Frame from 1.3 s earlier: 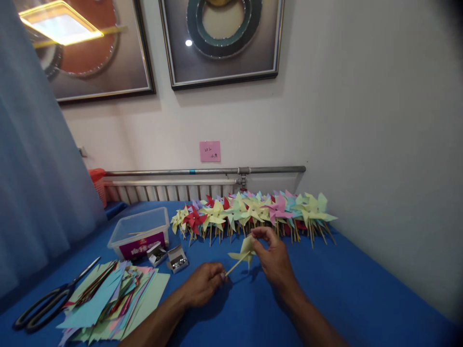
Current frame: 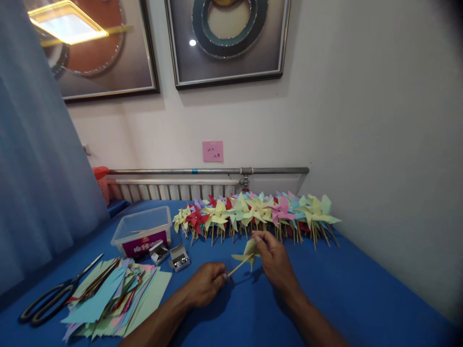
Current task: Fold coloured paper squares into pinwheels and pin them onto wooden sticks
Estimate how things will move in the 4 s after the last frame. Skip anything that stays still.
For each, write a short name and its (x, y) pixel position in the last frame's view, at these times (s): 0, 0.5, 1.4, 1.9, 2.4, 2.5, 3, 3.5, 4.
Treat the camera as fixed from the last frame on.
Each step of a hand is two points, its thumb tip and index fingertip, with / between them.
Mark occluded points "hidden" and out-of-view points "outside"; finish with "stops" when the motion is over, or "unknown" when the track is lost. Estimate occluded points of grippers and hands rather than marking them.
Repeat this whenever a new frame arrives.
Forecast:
pale yellow paper pinwheel on a stick: (247, 254) (245, 254) (236, 231) (232, 231) (217, 247) stops
left hand: (227, 275)/(226, 284) (227, 274)/(226, 284) (226, 261)/(226, 270) (230, 262)/(227, 271) (203, 241)/(203, 237) (203, 242)/(203, 239) (200, 243)/(200, 242) (200, 240)/(201, 241) (200, 234)/(201, 243)
right hand: (256, 234)/(250, 236) (246, 240)/(248, 238) (252, 239)/(251, 251) (229, 257)/(230, 268) (220, 272)/(223, 285) stops

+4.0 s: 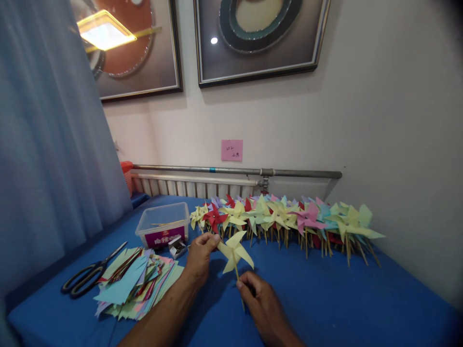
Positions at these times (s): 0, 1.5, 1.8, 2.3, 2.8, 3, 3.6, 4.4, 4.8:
pale yellow paper pinwheel on a stick: (234, 251) (234, 250) (235, 250) (238, 249) (248, 247) (249, 247) (254, 252) stops
left hand: (220, 234)/(220, 243) (219, 241)/(220, 244) (219, 238)/(220, 243) (212, 231)/(213, 237) (251, 270)/(246, 268) (251, 269)/(246, 268) (252, 272)/(245, 274) stops
right hand: (237, 279)/(241, 294) (237, 278)/(241, 293) (237, 279)/(242, 294) (240, 274)/(245, 290) (246, 269)/(241, 279) (245, 269)/(241, 281) (270, 248)/(271, 241) (273, 244)/(273, 249) (274, 243)/(276, 254)

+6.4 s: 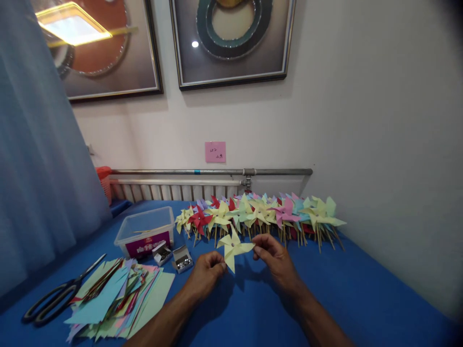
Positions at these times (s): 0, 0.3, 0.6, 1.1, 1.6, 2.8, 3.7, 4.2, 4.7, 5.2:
pale yellow paper pinwheel on a stick: (234, 248) (234, 247) (234, 247) (234, 248) (233, 246) (229, 236) (237, 228) (255, 219) (277, 217) (261, 214)
left hand: (226, 266)/(223, 269) (225, 266)/(223, 270) (225, 266)/(223, 270) (225, 265)/(222, 270) (226, 264)/(223, 268) (230, 257)/(226, 264) (229, 267)/(223, 273) (229, 270)/(224, 275) (225, 271)/(225, 276) (225, 273)/(226, 278)
right hand: (254, 245)/(252, 241) (253, 247)/(252, 245) (254, 248)/(252, 246) (254, 248)/(251, 248) (257, 239)/(255, 233) (224, 267)/(228, 280) (233, 261)/(238, 271) (253, 246)/(249, 250) (273, 231)/(269, 235) (259, 237)/(254, 238)

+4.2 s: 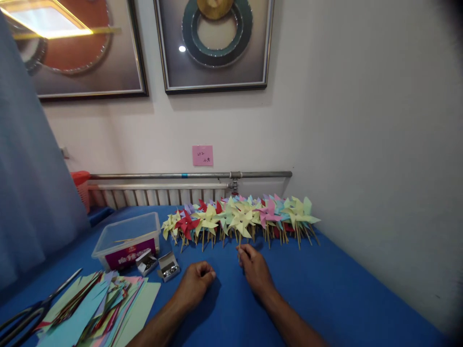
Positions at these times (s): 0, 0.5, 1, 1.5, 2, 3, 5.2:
pale yellow paper pinwheel on a stick: (240, 221) (260, 218) (246, 216) stops
light green paper square: (63, 300) (63, 300) (63, 300) (63, 300) (63, 300) (63, 300) (84, 290)
left hand: (216, 273)/(212, 279) (212, 274)/(213, 280) (212, 277)/(213, 282) (213, 279)/(213, 285) (213, 279)/(213, 285) (209, 285)/(208, 293) (79, 299)/(86, 298)
right hand: (239, 247)/(235, 252) (257, 232)/(254, 235) (244, 238)/(241, 240) (244, 240)/(241, 241) (243, 239)/(240, 241) (204, 287)/(211, 303) (206, 294)/(218, 310)

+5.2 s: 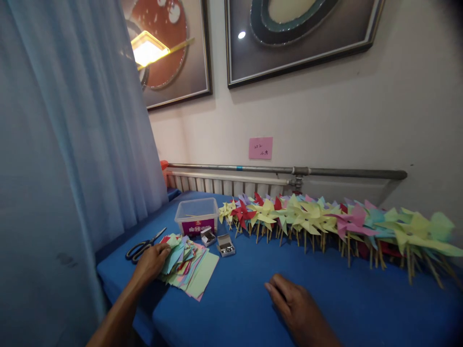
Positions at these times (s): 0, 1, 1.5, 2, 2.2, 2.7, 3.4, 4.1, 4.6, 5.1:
light green paper square: (172, 242) (289, 256) (285, 262) (289, 266) (289, 266) (290, 266) (282, 265) (282, 268) (274, 263) (281, 270)
left hand: (169, 247)/(172, 248) (282, 244)/(282, 252) (272, 250)/(269, 250) (268, 257)/(277, 259) (269, 257)/(281, 261) (272, 260)/(285, 265) (284, 260)/(270, 261) (283, 264)/(271, 264) (277, 262)/(267, 261) (278, 266)/(271, 266)
right hand: (265, 282)/(277, 302) (294, 251)/(287, 251) (285, 254)/(280, 253) (288, 252)/(282, 254) (288, 252)/(281, 254) (284, 257)/(282, 254) (280, 259)/(277, 256) (285, 254)/(288, 256) (276, 265)/(278, 263) (284, 253)/(284, 256)

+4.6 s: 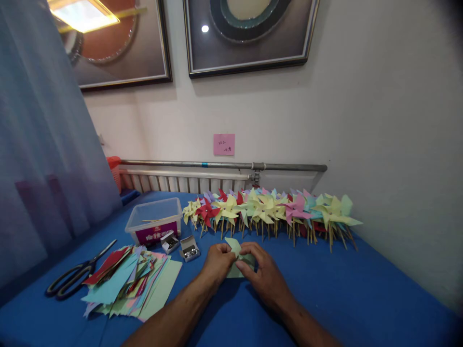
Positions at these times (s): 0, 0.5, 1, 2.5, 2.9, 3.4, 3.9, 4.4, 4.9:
right hand: (238, 261)/(239, 258) (245, 247)/(244, 250) (244, 255)/(243, 253) (246, 249)/(242, 250) (240, 251)/(237, 251) stops

